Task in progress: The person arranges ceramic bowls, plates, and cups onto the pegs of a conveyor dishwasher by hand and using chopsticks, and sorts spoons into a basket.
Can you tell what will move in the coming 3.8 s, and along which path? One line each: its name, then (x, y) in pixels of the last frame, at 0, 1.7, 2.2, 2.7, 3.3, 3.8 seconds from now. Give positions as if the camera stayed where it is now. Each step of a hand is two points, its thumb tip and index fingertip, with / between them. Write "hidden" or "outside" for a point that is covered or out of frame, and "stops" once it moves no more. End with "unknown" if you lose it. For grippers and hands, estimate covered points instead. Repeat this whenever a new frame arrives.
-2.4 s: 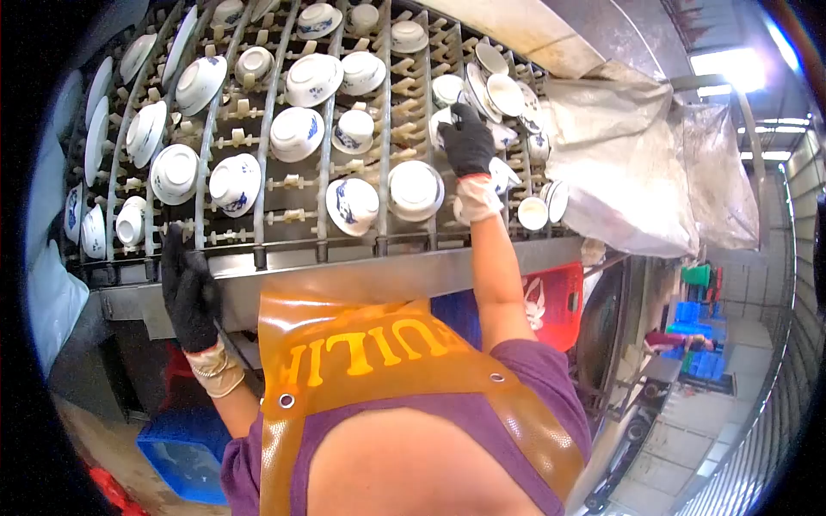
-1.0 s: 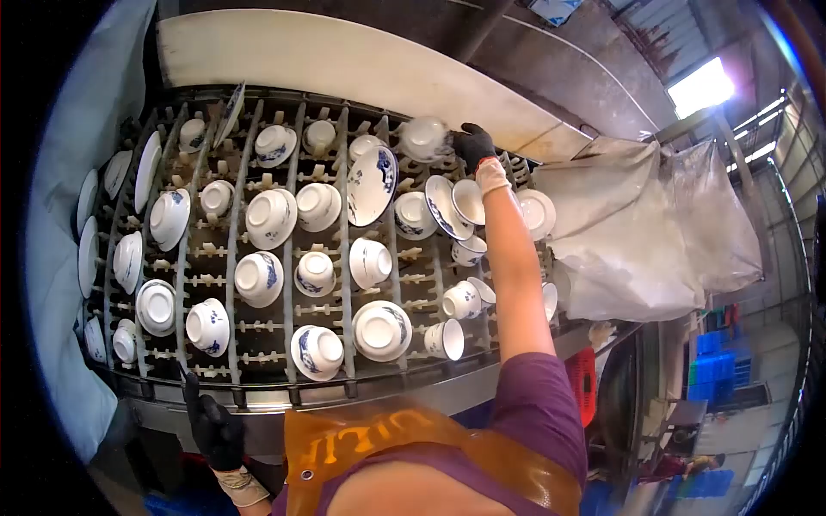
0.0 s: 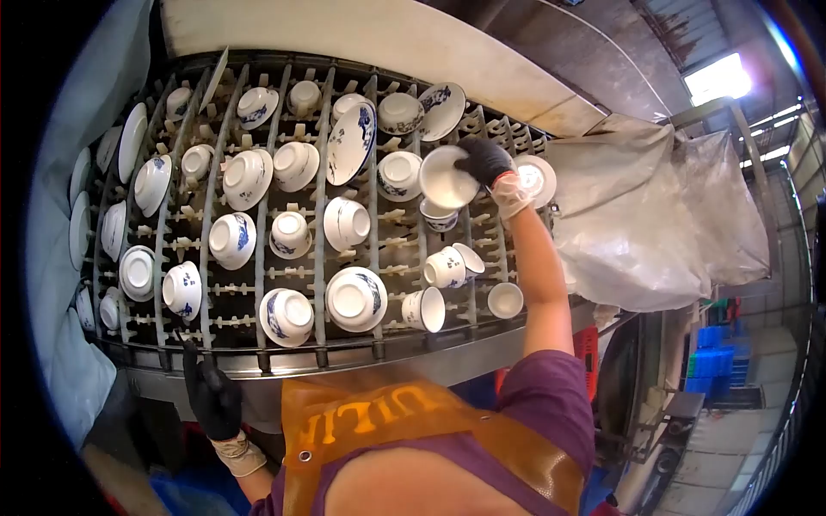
black chopsticks: (194, 355) (377, 235) (425, 205) (452, 208) (443, 285) (452, 250)
white ceramic bowl: (448, 177) (467, 125) stops
small ceramic cup: (445, 268) (435, 266) (449, 202) stops
small ceramic cup: (423, 310) (423, 310) (423, 310) (423, 310) (423, 310) (438, 285)
small ceramic cup: (505, 299) (505, 299) (498, 300) (515, 250) stops
white ceramic bowl: hidden (562, 284) (562, 284) (544, 287) (541, 293) (522, 287)
white ceramic bowl: hidden (572, 270) (572, 270) (572, 270) (572, 270) (554, 257)
left hand: (210, 380)/(190, 345) (436, 189)/(434, 184) (424, 189)/(423, 185) (456, 194)/(442, 187) (438, 296)/(457, 271) (456, 272)/(450, 263)
right hand: (457, 164)/(459, 145) (476, 276)/(469, 258) (504, 289)/(502, 270) (532, 291)/(546, 271) (552, 291)/(552, 274) (572, 247)/(570, 242)

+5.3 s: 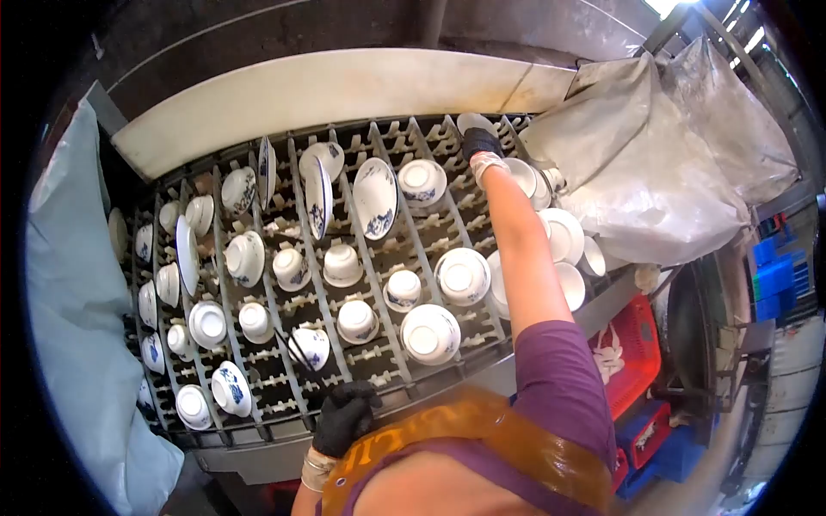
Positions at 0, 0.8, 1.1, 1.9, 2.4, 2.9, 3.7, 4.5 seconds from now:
black chopsticks: (305, 364) (335, 360) (336, 363) (372, 359) (395, 355) (419, 349) (442, 341) (459, 327)
white ceramic bowl: (475, 126) (407, 148) stops
white ceramic bowl: (516, 177) (494, 177) (451, 152) stops
blue-patterned plate: (501, 281) (501, 281) (501, 281) (518, 288) (500, 246) stops
white ceramic bowl: (565, 286) (565, 286) (565, 286) (565, 286) (565, 286) (548, 301) (520, 304) (520, 304)
blue-patterned plate: (559, 237) (559, 237) (559, 237) (559, 237) (559, 237) (559, 237) (544, 248) (532, 231)
blue-patterned plate: hidden hidden hidden (527, 187) (527, 187) (527, 187) (527, 187) (526, 145)
left hand: (364, 402)/(371, 391) (391, 387)/(390, 372) (396, 386)/(393, 370) (419, 372)/(420, 358) (439, 366)/(440, 352) (458, 358)/(456, 344) (480, 351)/(479, 336) (500, 336)/(500, 324)
right hand: (463, 134)/(466, 127) (506, 167)/(508, 157) (494, 173)/(485, 166) (522, 279)/(518, 248) (550, 260)/(548, 243) (560, 298)/(557, 281) (564, 242)/(557, 237) (536, 133)/(534, 125)

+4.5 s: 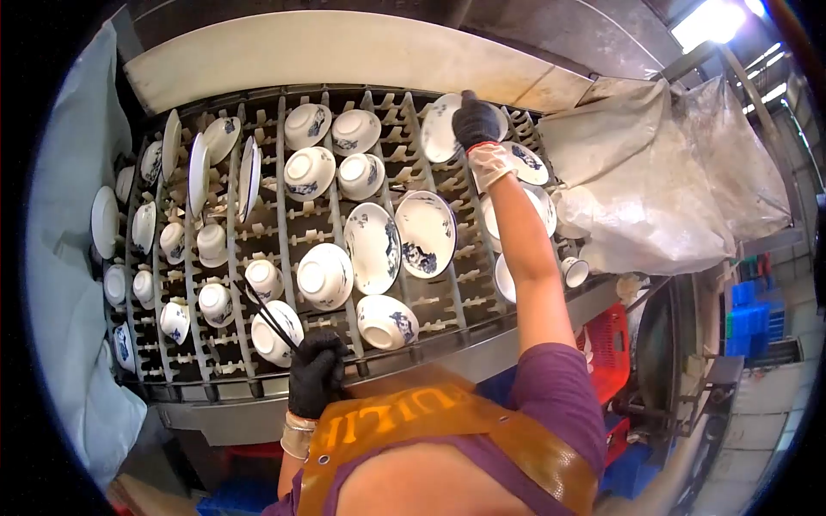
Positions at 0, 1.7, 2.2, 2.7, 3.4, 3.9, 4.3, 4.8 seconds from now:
black chopsticks: (284, 335) (328, 320) (345, 326) (352, 342) (395, 328) (409, 327) (424, 326) (445, 324)
blue-patterned plate: (443, 126) (422, 154) stops
blue-patterned plate: (525, 163) (517, 142) (486, 121) stops
blue-patterned plate: hidden (532, 211) (536, 214) (514, 126) stops
small ceramic cup: (483, 176) (483, 176) (483, 176) (483, 176) (483, 176) (451, 186) stops
white ceramic bowl: (507, 277) (507, 277) (507, 277) (507, 277) (507, 277) (507, 277) (513, 225) (506, 223)
blue-patterned plate: (519, 213) (519, 213) (519, 213) (519, 213) (531, 183) stops
left hand: (334, 357)/(337, 342) (391, 344)/(390, 339) (399, 335)/(399, 326) (394, 338)/(391, 325) (441, 330)/(438, 315) (456, 327)/(454, 315) (468, 326)/(466, 312) (478, 322)/(478, 310)
right hand: (457, 112)/(459, 103) (531, 145)/(541, 143) (529, 193)/(524, 179) (520, 199)/(514, 177) (538, 191)/(528, 181) (484, 216)/(476, 188) (538, 235)/(529, 225) (574, 279)/(583, 255)

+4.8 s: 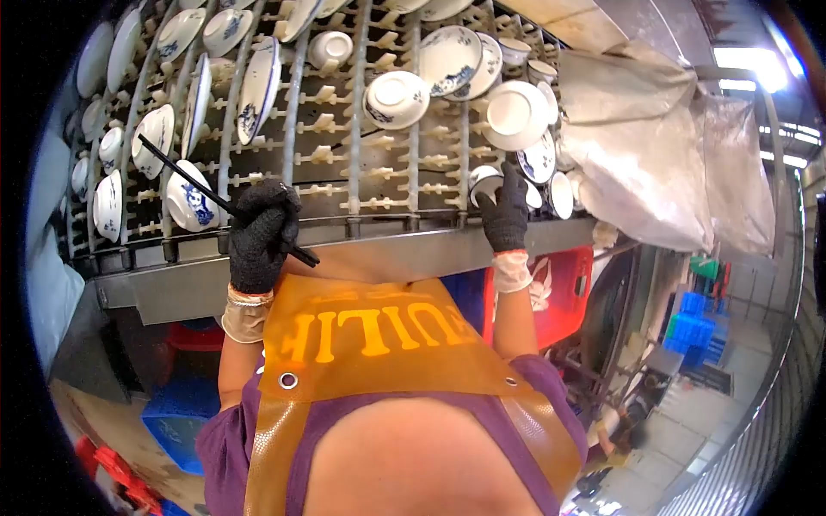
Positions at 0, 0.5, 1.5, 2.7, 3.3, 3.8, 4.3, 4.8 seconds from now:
black chopsticks: (222, 204) (256, 198) (296, 193) (530, 151) (480, 147) (408, 146) (391, 174) (417, 178)
small ceramic cup: (484, 184) (453, 146) (438, 165) stops
small ceramic cup: (529, 196) (529, 196) (529, 196) (504, 172) (483, 172) stops
white ceramic bowl: (515, 115) (515, 115) (525, 105) (547, 105) (548, 87) stops
small ceramic cup: (541, 72) (541, 72) (541, 72) (541, 72) (541, 72) (541, 72) (512, 30) (509, 47)
white ceramic bowl: hidden hidden hidden (646, 194) (646, 194) (646, 194) (646, 194) (580, 203)
left hand: (276, 210)/(278, 193) (312, 212)/(316, 194) (354, 206)/(357, 193) (508, 172)/(509, 160) (513, 195)/(517, 187) (445, 171)/(438, 155) (431, 195)/(431, 167) (439, 193)/(443, 167)
right hand: (480, 195)/(501, 165) (473, 182)/(474, 169) (546, 115)/(542, 106) (554, 55)/(561, 52) (570, 90)/(577, 82) (551, 64)/(553, 61) (510, 36)/(514, 20) (554, 189)/(552, 172)

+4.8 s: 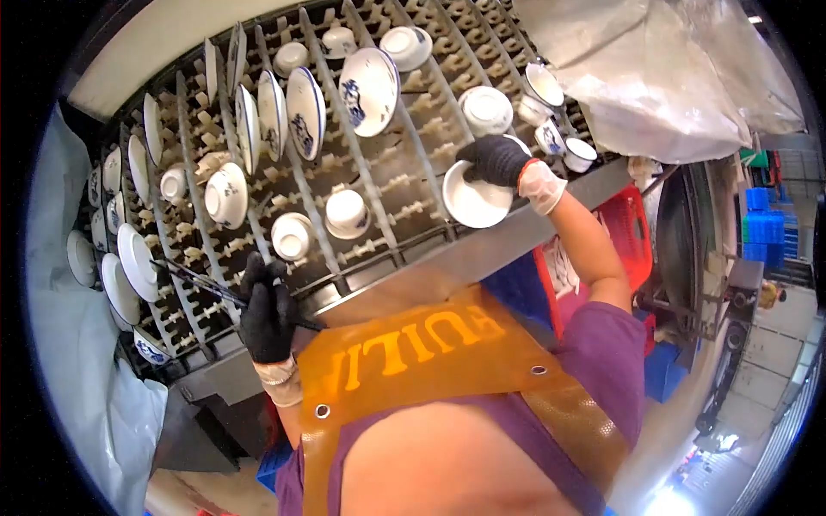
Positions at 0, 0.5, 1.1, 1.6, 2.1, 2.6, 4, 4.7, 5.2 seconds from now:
black chopsticks: (226, 294) (243, 310) (253, 309) (282, 292) (295, 283) (324, 273) (378, 241) (404, 232) (425, 222)
white ceramic bowl: (475, 195) (407, 163) stops
small ceramic cup: (550, 138) (551, 135) (433, 116) stops
small ceramic cup: (533, 111) (533, 111) (530, 102) (453, 68) stops
white ceramic bowl: (543, 84) (543, 84) (543, 84) (545, 85) (505, 40) (483, 42) stops
small ceramic cup: (578, 155) (578, 155) (578, 155) (578, 155) (578, 155) (573, 150) (525, 136) stops
small ceramic cup: hidden hidden hidden hidden hidden (605, 136) (577, 137) (553, 131) (553, 131)
white ceramic bowl: hidden hidden hidden hidden hidden hidden (569, 66) (552, 67) (552, 58)
left hand: (262, 289)/(257, 260) (277, 300)/(275, 270) (287, 300)/(282, 271) (309, 281)/(303, 251) (324, 269)/(315, 243) (346, 260)/(336, 235) (396, 233)/(389, 207) (427, 221)/(420, 197) (447, 215)/(438, 190)
right hand: (470, 175)/(458, 155) (540, 134)/(554, 112) (523, 103)/(526, 89) (507, 55)/(515, 43) (518, 49)/(521, 39) (567, 154)/(572, 138) (585, 130)/(581, 121) (547, 54)/(551, 52) (580, 56)/(578, 53)

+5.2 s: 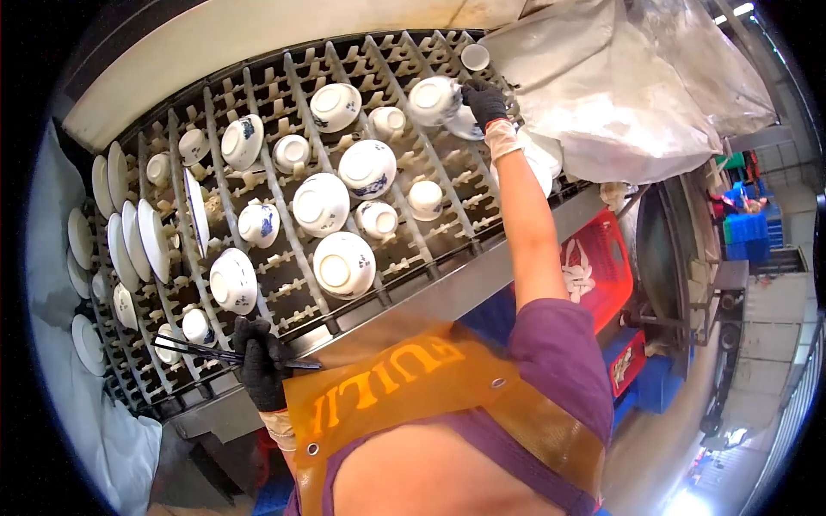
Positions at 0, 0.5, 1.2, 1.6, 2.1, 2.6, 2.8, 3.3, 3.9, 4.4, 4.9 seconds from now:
black chopsticks: (226, 355) (238, 355) (264, 355) (305, 345) (378, 74) (363, 52) (421, 26) (455, 39) (405, 225) (429, 278) (423, 272)
white ceramic bowl: (434, 101) (421, 117) (434, 128) stops
blue-patterned plate: (465, 123) (466, 106) (416, 70) (416, 70) (416, 70) (393, 74) (424, 61) stops
blue-patterned plate: (532, 165) (532, 165) (532, 165) (527, 176) (478, 179) stops
blue-patterned plate: hidden hidden (533, 148) (533, 148) (533, 148) (533, 148) (533, 148) (533, 148) (533, 148) (529, 158) (498, 134)
small ceramic cup: (475, 57) (475, 57) (475, 57) (475, 57) (475, 57) (450, 84) stops
white ceramic bowl: hidden hidden (496, 45) (496, 45) (496, 45) (496, 45) (490, 43) (465, 39) (429, 49) stops
small ceramic cup: hidden hidden (494, 36) (494, 36) (494, 36) (494, 36) (494, 36) (487, 38) (477, 41) (480, 64) (480, 64)
left hand: (250, 345)/(243, 319) (263, 341)/(253, 314) (281, 336)/(267, 309) (321, 316)/(301, 294) (407, 88)/(402, 79) (384, 70)/(380, 71) (433, 56)/(423, 54) (478, 69)/(471, 61) (424, 213)/(403, 201) (420, 260)/(398, 242) (436, 261)/(418, 238)
right hand: (463, 90)/(465, 86) (482, 97)/(490, 92) (435, 129)/(438, 111) (528, 173)/(524, 141) (480, 80)/(474, 69) (472, 72)/(468, 69) (489, 41)/(485, 36) (480, 23)/(480, 18) (489, 35)/(488, 25) (539, 148)/(515, 123) (547, 115)/(546, 98)

